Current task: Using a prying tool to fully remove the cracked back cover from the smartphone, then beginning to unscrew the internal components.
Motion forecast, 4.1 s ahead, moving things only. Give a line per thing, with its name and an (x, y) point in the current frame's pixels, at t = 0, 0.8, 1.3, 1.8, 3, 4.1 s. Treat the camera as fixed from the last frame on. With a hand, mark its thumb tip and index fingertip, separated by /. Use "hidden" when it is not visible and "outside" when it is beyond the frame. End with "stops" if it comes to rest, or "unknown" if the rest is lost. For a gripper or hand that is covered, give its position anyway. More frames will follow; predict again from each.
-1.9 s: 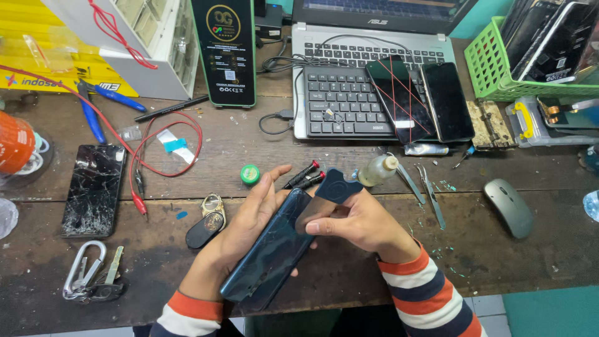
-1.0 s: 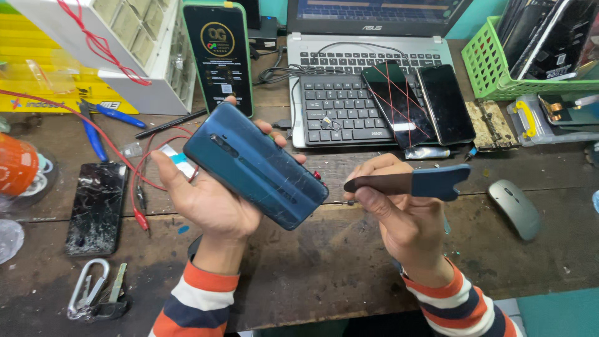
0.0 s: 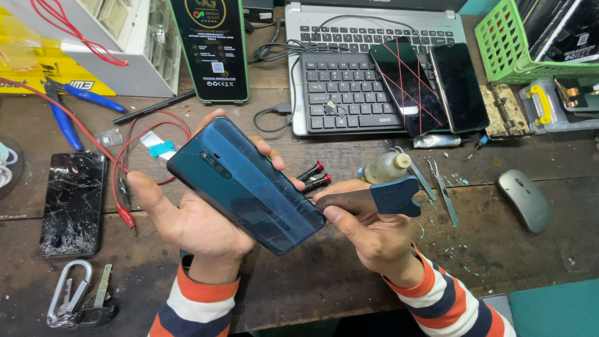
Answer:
blue smartphone with cracked back cover: (246, 185) (244, 183) (252, 185) (254, 184) stops
metal prying tool with blue handle: (370, 199) (360, 221) (364, 213) (357, 219) (358, 197) (356, 192)
left hand: (134, 180)/(220, 114) (155, 169)/(258, 148) (165, 163)/(245, 136) (172, 168)/(241, 133) (181, 164)/(269, 144) (182, 154)/(264, 142)
right hand: (329, 210)/(320, 203) (320, 204)/(326, 210) (321, 201)/(327, 201) (320, 199)/(319, 197) (318, 194)/(305, 187) (316, 197)/(309, 196)

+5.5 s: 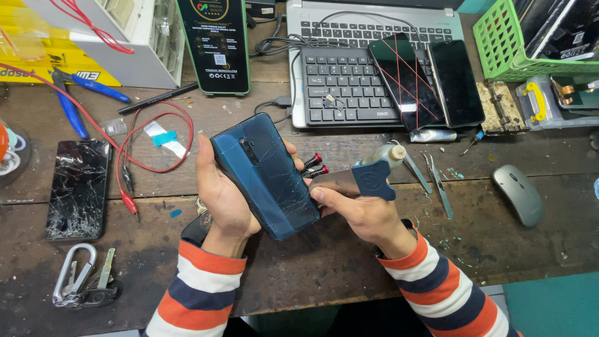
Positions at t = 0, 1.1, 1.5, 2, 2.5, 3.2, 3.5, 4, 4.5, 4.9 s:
blue smartphone with cracked back cover: (265, 176) (264, 176) (266, 175) (249, 165) (242, 152) (241, 155) (241, 157) (241, 155) (239, 161) (236, 160)
metal prying tool with blue handle: (353, 182) (354, 178) (355, 183) (375, 168) (354, 181) (381, 185) (380, 185) (376, 197) (369, 190) (368, 187)
left hand: (200, 138)/(275, 137) (198, 137)/(277, 139) (198, 140)/(276, 136) (165, 141)/(254, 127) (173, 164)/(275, 133) (170, 179)/(272, 139) (167, 181)/(232, 108) (172, 176)/(277, 143) (181, 188)/(278, 144) (179, 186)/(275, 143)
right hand: (316, 192)/(309, 190) (318, 189)/(310, 188) (318, 189)/(312, 190) (337, 172)/(329, 186) (319, 192)/(307, 195) (338, 188)/(331, 186) (337, 190)/(330, 185) (330, 185)/(323, 191) (327, 178)/(318, 193) (326, 181)/(316, 190)

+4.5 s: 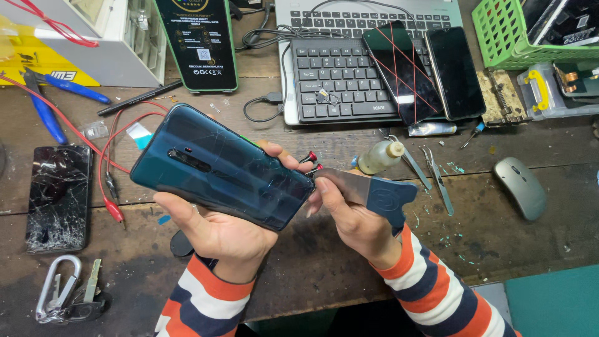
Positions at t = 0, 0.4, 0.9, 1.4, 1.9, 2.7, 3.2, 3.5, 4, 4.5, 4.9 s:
blue smartphone with cracked back cover: (223, 168) (220, 167) (222, 167) (219, 168) (218, 169) (217, 168) (217, 168) (212, 165) (249, 163) (268, 231) (303, 231)
metal prying tool with blue handle: (366, 191) (364, 188) (364, 181) (363, 182) (360, 180) (357, 180) (358, 172) (367, 167) (344, 173) (347, 186) (399, 137)
left hand: (160, 200)/(265, 148) (158, 197)/(262, 147) (157, 198)/(253, 144) (156, 205)/(251, 145) (157, 206)/(256, 145) (156, 203)/(255, 144) (151, 202)/(198, 117) (149, 191)/(205, 116) (202, 218)/(217, 110) (281, 185)/(331, 178) (303, 209)/(336, 170)
right hand: (321, 180)/(313, 195) (320, 183)/(310, 192) (321, 175)/(312, 202) (321, 174)/(311, 200) (322, 174)/(308, 200) (320, 175)/(306, 201) (328, 171)/(305, 156) (354, 158)/(329, 152) (329, 175)/(322, 183) (322, 198)/(317, 211) (354, 155)/(358, 149)

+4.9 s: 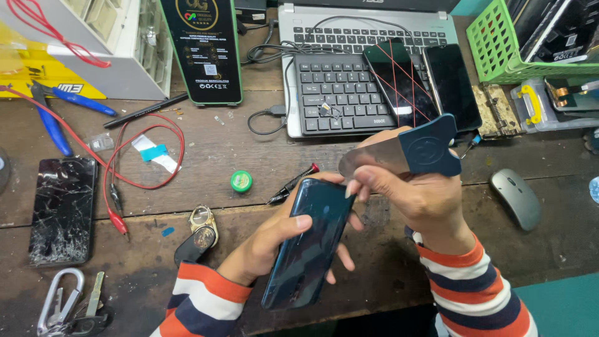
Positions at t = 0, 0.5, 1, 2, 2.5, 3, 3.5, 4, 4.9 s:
blue smartphone with cracked back cover: (308, 243) (317, 250) (317, 252) (310, 254) (307, 257) (306, 258) (307, 255) (303, 259) (312, 240)
metal prying tool with blue handle: (402, 154) (389, 179) (387, 179) (383, 177) (378, 179) (379, 182) (377, 183) (377, 183) (423, 160)
left hand: (309, 222)/(339, 183) (329, 229)/(356, 178) (330, 230)/(356, 190) (331, 234)/(354, 221) (331, 236)/(350, 227) (331, 237)/(351, 230) (329, 232)/(348, 229) (332, 237)/(351, 222) (321, 220)/(352, 180)
right hand: (358, 170)/(362, 164) (347, 189)/(334, 188) (349, 190)/(334, 186) (343, 195)/(335, 194) (339, 199)/(333, 197) (338, 202)/(335, 201) (335, 198)/(333, 195) (337, 205)/(336, 203) (380, 171)/(363, 168)

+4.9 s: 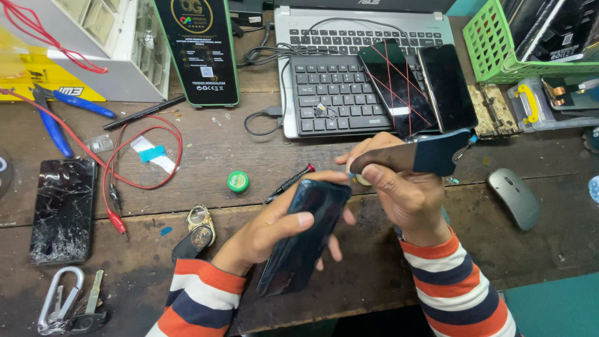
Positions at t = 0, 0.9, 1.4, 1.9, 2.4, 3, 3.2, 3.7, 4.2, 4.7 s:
blue smartphone with cracked back cover: (304, 238) (259, 185) (281, 214) (296, 219) (297, 218) (288, 207) (288, 207) (282, 204) (279, 202) (253, 187)
metal prying tool with blue handle: (412, 157) (341, 170) (374, 176) (406, 166) (400, 164) (368, 163) (369, 165) (358, 165) (352, 161) (313, 127)
left hand: (311, 219)/(344, 179) (155, 247)/(169, 137) (261, 203)/(308, 151) (284, 222)/(311, 164) (282, 220)/(310, 164) (272, 183)/(291, 136) (273, 179)/(294, 135) (261, 173)/(285, 133) (257, 173)/(278, 131) (224, 165)/(255, 129)
right hand: (370, 169)/(353, 166) (315, 190)/(308, 192) (336, 198)/(324, 203) (366, 172)/(345, 169) (360, 171)/(340, 167) (332, 185)/(334, 156) (331, 182)/(336, 156) (323, 188)/(325, 150) (323, 186)/(320, 142) (375, 179)/(410, 126)

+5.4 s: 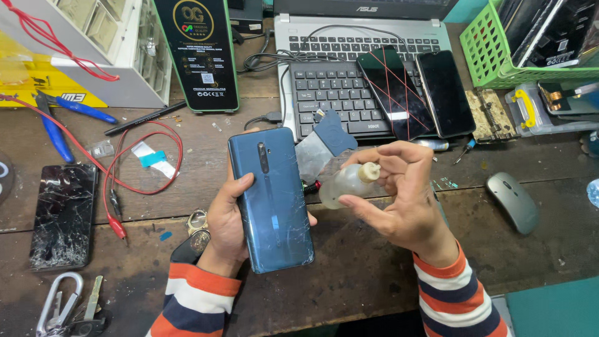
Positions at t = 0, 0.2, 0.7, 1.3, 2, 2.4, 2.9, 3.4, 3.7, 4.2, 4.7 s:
blue smartphone with cracked back cover: (271, 200) (273, 200) (284, 206) (276, 202) (273, 203) (274, 207) (280, 205) (272, 202) (274, 202) stops
metal prying tool with blue handle: (324, 143) (323, 143) (332, 148) (326, 145) (328, 147) (337, 154) (346, 175) (343, 180) (343, 178) (339, 184) (345, 181)
small translucent squeeze bottle: (348, 184) (357, 177) (360, 171) (377, 174) (383, 170) stops
left hand: (252, 174)/(255, 134) (254, 178)/(285, 161) (270, 181)/(272, 139) (261, 187)/(257, 137) (261, 190)/(258, 139) (263, 192)/(263, 143) (239, 163)/(270, 139) (229, 161)/(262, 140) (232, 160)/(267, 140) stops
right hand: (345, 198)/(368, 158) (343, 189)/(351, 146) (340, 178)/(341, 160) (377, 181)/(389, 154) (406, 146)/(421, 131) (349, 177)/(344, 189) (334, 182)/(332, 185) (329, 187)/(338, 201) (329, 185)/(366, 197) (323, 187)/(315, 187) (333, 187)/(340, 200)

